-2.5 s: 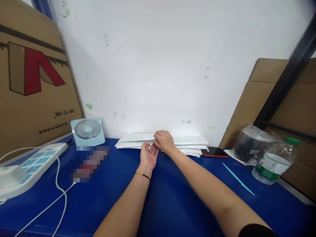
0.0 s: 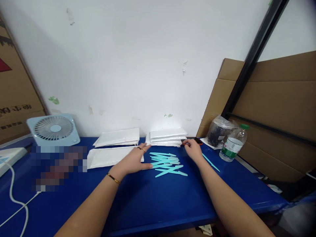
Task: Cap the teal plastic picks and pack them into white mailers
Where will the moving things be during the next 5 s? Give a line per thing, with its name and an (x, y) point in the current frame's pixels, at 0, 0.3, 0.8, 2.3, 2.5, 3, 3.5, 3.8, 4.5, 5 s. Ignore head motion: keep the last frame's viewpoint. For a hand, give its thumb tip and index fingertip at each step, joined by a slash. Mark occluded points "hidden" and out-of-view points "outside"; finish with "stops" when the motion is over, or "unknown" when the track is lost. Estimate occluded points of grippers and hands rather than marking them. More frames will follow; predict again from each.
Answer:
smartphone in red case: (197, 141) (187, 141) (187, 141) (193, 137) (191, 138) (191, 140) stops
bunch of teal plastic picks: (166, 164) (170, 163) (170, 163) (177, 170) (177, 170) (169, 174) stops
left hand: (146, 166)/(146, 143) (170, 169)/(168, 153) (167, 162)/(168, 156) (169, 171)/(169, 170) (168, 172)/(168, 171) (162, 158)/(162, 160) (159, 158)/(160, 155) (165, 166)/(163, 167) (159, 161)/(157, 159) (157, 162)/(155, 160)
right hand: (184, 146)/(181, 145) (195, 145)/(189, 137) (195, 145)/(185, 137) (199, 142)/(193, 132) (197, 144)/(190, 134) (186, 142)/(184, 142) (172, 158)/(173, 157) (175, 169)/(175, 167) (175, 159)/(175, 157) (176, 161)/(177, 159)

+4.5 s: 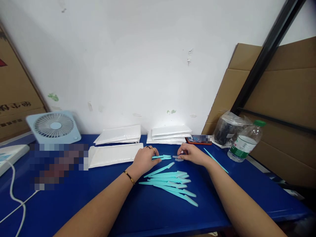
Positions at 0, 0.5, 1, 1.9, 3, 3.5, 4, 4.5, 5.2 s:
left hand: (161, 160)/(158, 158) (158, 161)/(157, 159) (165, 172)/(162, 172) (158, 165)/(156, 165) (168, 178)/(164, 177) (167, 175)/(162, 172) (160, 171)/(157, 167) (166, 179)/(161, 178) (163, 168)/(163, 167)
right hand: (178, 158)/(178, 156) (179, 161)/(180, 159) (178, 172)/(178, 170) (181, 163)/(182, 161) (180, 181)/(180, 177) (186, 179)/(184, 173) (182, 163)/(184, 161) (184, 181)/(181, 178) (180, 166)/(180, 165)

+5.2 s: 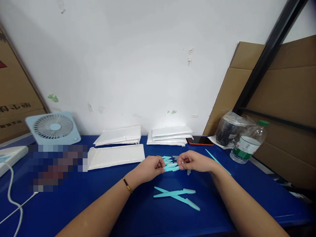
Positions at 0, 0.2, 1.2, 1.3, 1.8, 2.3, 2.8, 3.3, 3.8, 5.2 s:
bunch of teal plastic picks: hidden hidden hidden hidden hidden hidden (167, 169) (169, 178) (164, 179) (164, 179)
teal plastic pick: (175, 193) (175, 193) (176, 182) (174, 177) (170, 167) hidden hidden hidden hidden hidden
teal plastic pick: (179, 198) (179, 198) (179, 198) (179, 198) (179, 198) (179, 186) hidden hidden hidden hidden
left hand: (164, 170)/(164, 169) (161, 167)/(161, 166) (170, 180)/(166, 182) (168, 174)/(164, 177) (163, 165)/(159, 168) (174, 190)/(170, 187) (174, 185)/(171, 162) (168, 167)/(168, 158) (159, 161)/(158, 162) (156, 153)/(155, 158)
right hand: (181, 168)/(181, 168) (180, 163)/(180, 161) (188, 180)/(186, 176) (188, 179)/(187, 177) (183, 167)/(184, 166) (190, 183)/(186, 177) (187, 160)/(187, 161) (179, 155)/(178, 155) (182, 153)/(182, 153) (177, 153)/(174, 153)

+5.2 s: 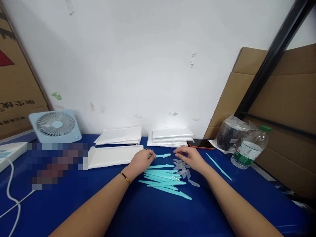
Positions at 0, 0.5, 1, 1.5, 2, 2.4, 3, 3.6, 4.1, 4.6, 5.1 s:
left hand: (155, 154)/(155, 160) (158, 163)/(156, 164) (162, 163)/(159, 161) (158, 161)/(158, 164) (158, 156)/(156, 161) (158, 161)/(157, 159) (161, 164)/(159, 166) (161, 161)/(159, 164) (160, 159)/(160, 159) (163, 174)/(161, 174) (164, 168)/(162, 169)
right hand: (177, 156)/(174, 155) (177, 162)/(177, 163) (176, 161)/(175, 161) (181, 159)/(182, 159) (178, 158)/(178, 159) (178, 168)/(176, 166) (183, 164)/(181, 165) (182, 163)/(180, 164) (177, 161)/(175, 161) (186, 177)/(183, 177) (181, 173)/(180, 172)

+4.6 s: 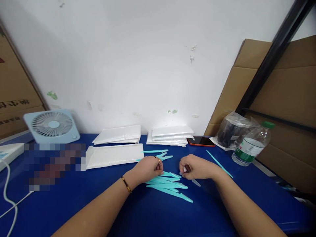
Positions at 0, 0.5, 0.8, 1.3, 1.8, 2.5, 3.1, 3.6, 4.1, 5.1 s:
left hand: (163, 173)/(161, 173) (164, 167)/(162, 168) (163, 163)/(161, 162) (164, 174)/(162, 174) (166, 169)/(163, 171) (160, 173)/(160, 173) (160, 167)/(160, 169) (164, 184)/(162, 179) (161, 170)/(159, 173) (161, 165)/(161, 161)
right hand: (187, 175)/(184, 176) (181, 172)/(180, 171) (174, 164)/(172, 164) (199, 186)/(196, 182) (188, 176)/(188, 175) (185, 170)/(183, 170) (173, 169)/(172, 169) (190, 175)/(187, 172) (187, 174)/(186, 172) (188, 163)/(184, 163)

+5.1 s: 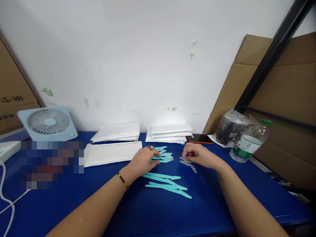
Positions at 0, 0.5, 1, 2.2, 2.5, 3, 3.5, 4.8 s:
teal plastic pick: hidden (164, 177) (164, 177) (166, 177) (166, 171) (166, 170) (167, 170) hidden
left hand: (160, 162)/(160, 159) (160, 170)/(159, 170) (160, 170)/(158, 170) (163, 177)/(160, 173) (161, 173)/(159, 171) (161, 172)/(159, 171) (161, 171)/(159, 170) (159, 159)/(158, 161)
right hand: (187, 160)/(183, 160) (188, 171)/(187, 169) (185, 170)/(184, 173) (189, 161)/(187, 161) (184, 166)/(183, 165) (181, 171)/(181, 171) (178, 172)/(177, 171) (184, 161)/(184, 161)

